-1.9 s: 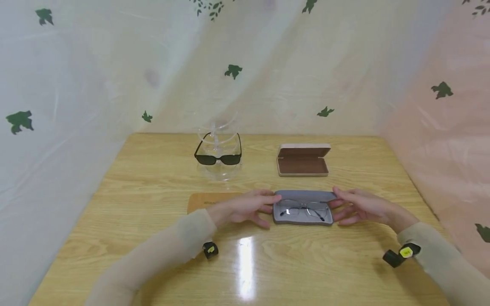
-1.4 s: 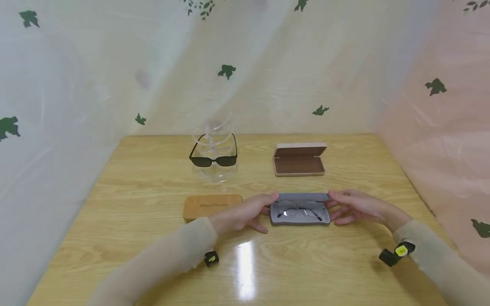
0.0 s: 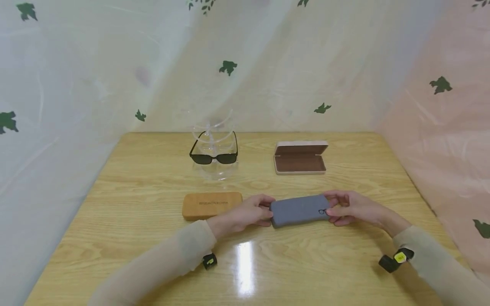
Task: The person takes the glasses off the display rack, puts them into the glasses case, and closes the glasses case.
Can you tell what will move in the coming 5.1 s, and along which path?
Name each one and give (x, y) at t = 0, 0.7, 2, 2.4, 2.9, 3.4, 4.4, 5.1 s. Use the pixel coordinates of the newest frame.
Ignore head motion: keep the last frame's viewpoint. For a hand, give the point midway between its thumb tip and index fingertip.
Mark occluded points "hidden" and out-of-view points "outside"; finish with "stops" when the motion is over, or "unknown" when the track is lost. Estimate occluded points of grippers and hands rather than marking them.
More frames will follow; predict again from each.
left hand: (275, 208) (275, 200) (195, 140) (187, 140) (192, 145) stops
right hand: (326, 203) (328, 201) (261, 148) (247, 146) (238, 149) (236, 150) (236, 148) (239, 146)

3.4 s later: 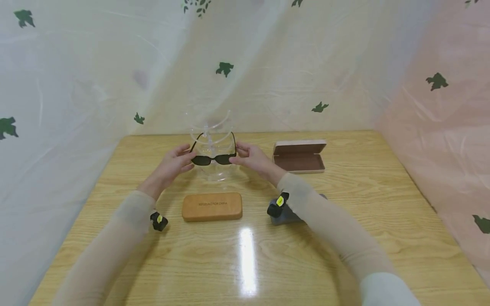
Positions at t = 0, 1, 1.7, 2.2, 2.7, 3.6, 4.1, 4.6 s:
black sunglasses: (213, 159) (212, 158) (212, 157) (212, 169) (222, 180) (241, 184) (246, 185) (247, 185)
left hand: (193, 149) (193, 149) (190, 149) (188, 159) (197, 175) (215, 179) (219, 179) (220, 178)
right hand: (234, 150) (234, 149) (237, 146) (239, 156) (250, 166) (269, 171) (273, 173) (274, 173)

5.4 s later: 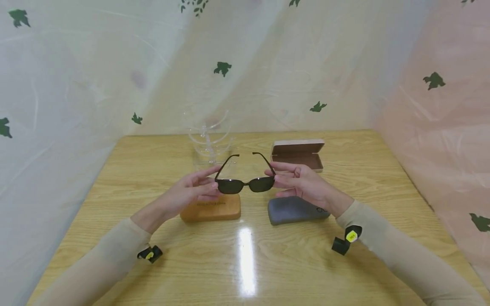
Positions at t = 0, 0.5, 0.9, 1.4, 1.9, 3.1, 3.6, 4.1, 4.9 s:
black sunglasses: (246, 184) (247, 184) (248, 182) (251, 183) (253, 183) (271, 178) (283, 167) (294, 165) (299, 160)
left hand: (221, 177) (225, 183) (228, 183) (230, 184) (231, 184) (248, 176) (258, 162) (271, 157) (277, 154)
right hand: (273, 171) (274, 171) (274, 168) (271, 170) (272, 168) (285, 171) (304, 159) (316, 158) (323, 155)

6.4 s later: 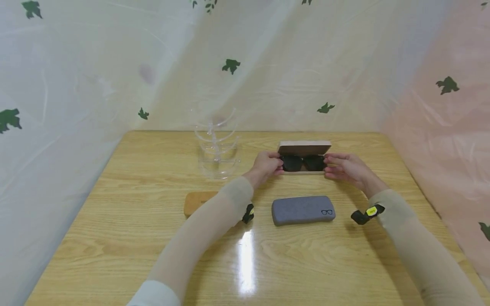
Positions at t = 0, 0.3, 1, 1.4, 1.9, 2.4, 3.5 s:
left hand: (282, 159) (283, 157) (279, 145) (284, 146) (285, 146) (288, 152) (283, 160)
right hand: (328, 157) (328, 157) (335, 146) (327, 144) (324, 144) (328, 148) (328, 161)

